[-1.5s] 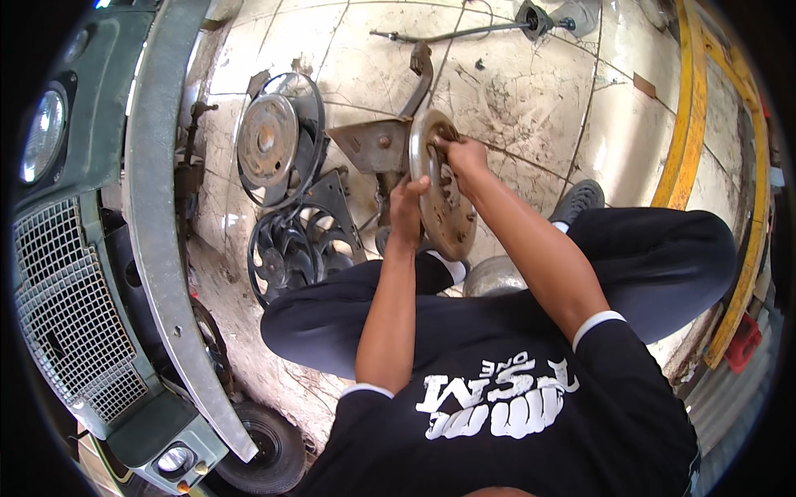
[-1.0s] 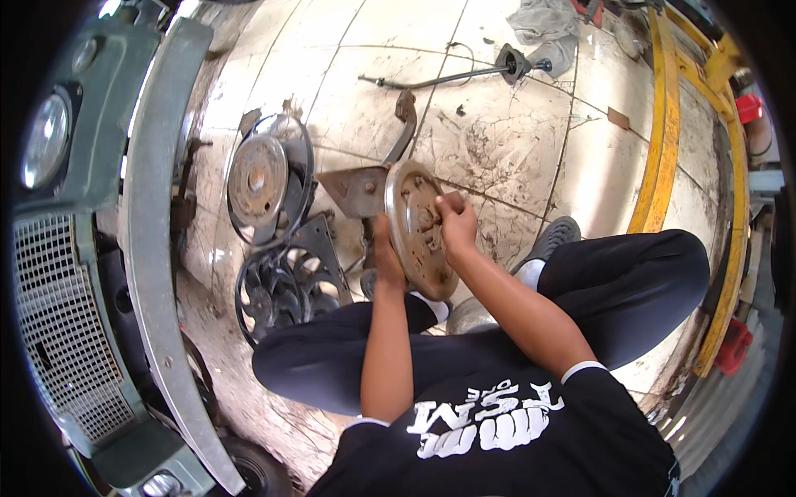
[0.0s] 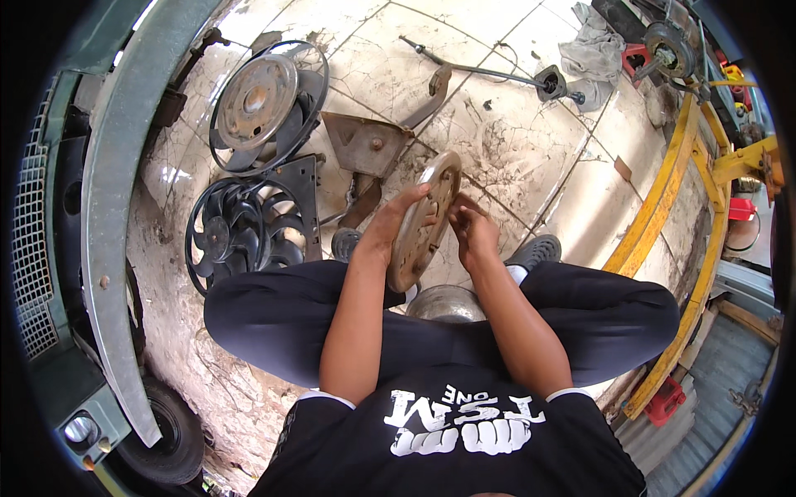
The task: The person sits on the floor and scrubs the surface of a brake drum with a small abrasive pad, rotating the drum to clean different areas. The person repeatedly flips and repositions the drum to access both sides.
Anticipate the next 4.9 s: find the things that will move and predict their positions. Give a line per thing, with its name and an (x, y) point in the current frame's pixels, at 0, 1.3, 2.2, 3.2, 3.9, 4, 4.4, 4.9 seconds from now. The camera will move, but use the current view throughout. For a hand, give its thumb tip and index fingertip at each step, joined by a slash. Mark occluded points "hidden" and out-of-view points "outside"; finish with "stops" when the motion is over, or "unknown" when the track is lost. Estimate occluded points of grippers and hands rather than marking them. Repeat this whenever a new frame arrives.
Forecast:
small brown abrasive pad: (458, 209) (439, 206) (437, 198) (445, 200) (428, 199) (435, 193) (426, 210) (437, 205)
left hand: (423, 187)/(436, 199) (406, 182)/(429, 186) (411, 188)/(430, 195) (425, 195)/(434, 197) (409, 204)/(415, 195) (411, 204)/(416, 195) (405, 215)/(411, 199) (414, 222)/(419, 202)
right hand: (463, 207)/(462, 200) (428, 216)/(431, 195) (435, 198)/(436, 192) (442, 200)/(442, 191) (424, 212)/(428, 192) (428, 204)/(434, 186) (429, 212)/(430, 195) (436, 209)/(438, 193)

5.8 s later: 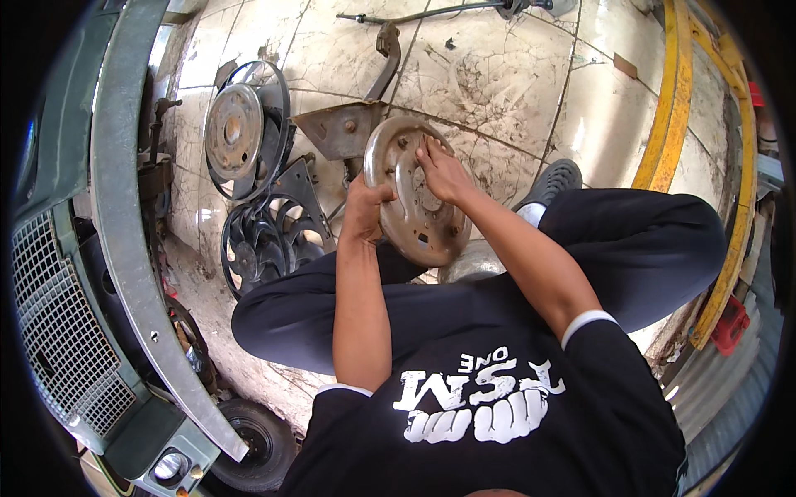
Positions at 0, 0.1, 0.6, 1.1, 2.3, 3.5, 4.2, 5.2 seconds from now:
rusty round metal brake drum plate: (419, 191) (420, 193) (416, 196) (416, 190) (425, 183) (508, 117) (431, 153) (443, 140)
small brown abrasive pad: (429, 147) (420, 151) (418, 159) (416, 158) (418, 147) (541, 117) (463, 135) (474, 127)
left hand: (391, 193)/(395, 166) (392, 197)/(394, 170) (387, 207)/(387, 179) (386, 201)/(387, 174) (388, 175)/(403, 162) (528, 122)/(508, 88) (406, 130)/(431, 120) (400, 108)/(434, 105)
right hand: (420, 149)/(430, 137) (415, 160)/(422, 141) (400, 166)/(427, 143) (409, 160)/(428, 144) (415, 156)/(419, 140) (549, 126)/(540, 120) (455, 130)/(459, 126) (475, 116)/(473, 113)

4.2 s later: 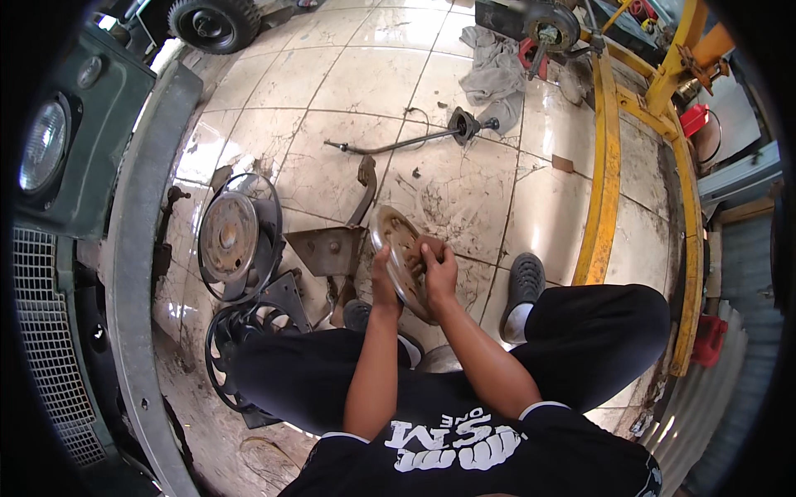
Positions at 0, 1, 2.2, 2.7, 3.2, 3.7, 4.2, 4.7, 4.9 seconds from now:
rusty round metal brake drum plate: (405, 263) (415, 252) (400, 262) (417, 281) (412, 279) (410, 276) (411, 271) stops
small brown abrasive pad: (430, 247) (439, 240) (410, 274) (447, 268) (453, 266) (437, 272) (421, 272) (413, 268) (424, 279)
left hand: (386, 245)/(404, 236) (382, 227)/(407, 224) (377, 251)/(389, 241) (394, 260)/(412, 252) (388, 253)/(409, 251) (374, 269)/(401, 256) (369, 267)/(396, 255) (364, 258)/(390, 251) (362, 259)/(389, 251)
right hand: (423, 244)/(427, 240) (440, 231)/(438, 228) (410, 274)/(407, 259) (442, 262)/(442, 257) (442, 266)/(445, 256) (427, 276)/(430, 269) (409, 281)/(414, 273) (399, 274)/(414, 263) (407, 281)/(421, 273)

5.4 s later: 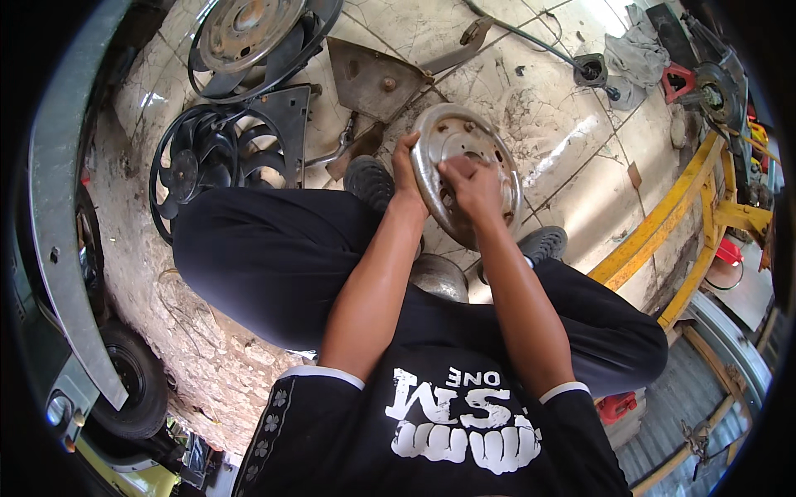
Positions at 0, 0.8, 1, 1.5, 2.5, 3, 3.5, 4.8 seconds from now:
small brown abrasive pad: (459, 168) (463, 161) (463, 175) (454, 182) (459, 169) (482, 172) (481, 180) (491, 190)
left hand: (414, 127)/(447, 129) (416, 125)/(452, 126) (420, 127)/(454, 128) (420, 131)/(451, 127) (426, 141)/(452, 142) (458, 146)/(475, 148) (450, 145)/(470, 147) (458, 145)/(470, 142)
right hand: (439, 167)/(456, 166) (440, 166)/(446, 173) (444, 174)/(451, 179) (435, 178)/(446, 178) (440, 169)/(441, 174) (472, 173)/(479, 165) (467, 185)/(474, 181) (482, 191)/(485, 176)

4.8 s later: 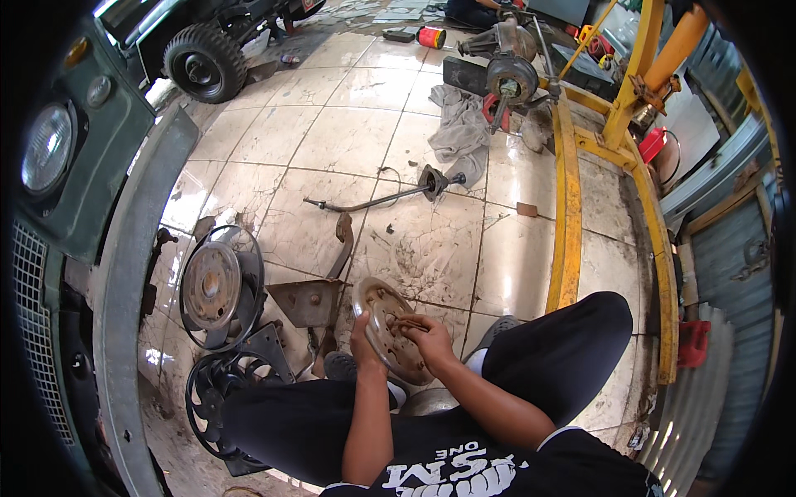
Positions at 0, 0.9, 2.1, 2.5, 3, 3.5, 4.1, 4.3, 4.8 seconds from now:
rusty round metal brake drum plate: (394, 329) (401, 323) (395, 334) (397, 331) (398, 339) (401, 334) (419, 334) stops
small brown abrasive pad: (409, 323) (404, 326) (401, 335) (403, 315) (398, 303) (414, 297) (424, 307) (417, 307) (422, 316)
left hand: (364, 312)/(376, 304) (384, 304)/(399, 300) (363, 323)/(382, 317) (374, 317)/(387, 315) (370, 323)/(390, 317) (364, 314)/(386, 308) (421, 322)/(414, 310) (414, 319)/(412, 308) (416, 325)/(411, 310)
right hand: (403, 328)/(400, 317) (393, 326)/(396, 322) (384, 340)/(390, 342) (389, 319)/(397, 319) (388, 309)/(398, 306) (403, 299)/(403, 301) (420, 305)/(421, 298) (419, 312)/(415, 301) (416, 302)/(418, 305)

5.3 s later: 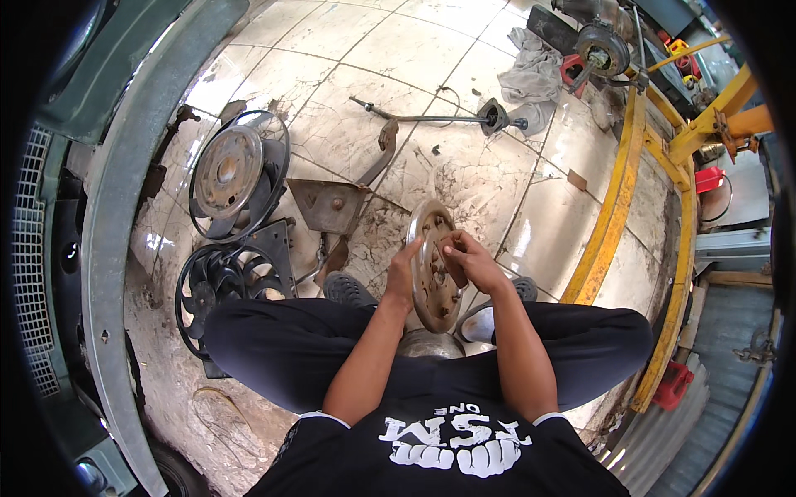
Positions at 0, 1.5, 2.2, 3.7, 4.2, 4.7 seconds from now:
rusty round metal brake drum plate: (435, 265) (433, 265) (431, 269) (437, 267) (436, 268) (434, 247)
small brown abrasive pad: (453, 261) (438, 244) (435, 243) (442, 246) (442, 241) (448, 237)
left hand: (417, 238)/(434, 238) (400, 229)/(430, 229) (392, 235)/(423, 231) (405, 238)/(428, 238) (402, 242)/(425, 240) (435, 261)/(439, 231)
right hand: (446, 243)/(445, 239) (424, 247)/(437, 244) (422, 250)/(436, 248) (427, 249)/(431, 247) (430, 241)/(433, 242) (438, 231)/(442, 227)

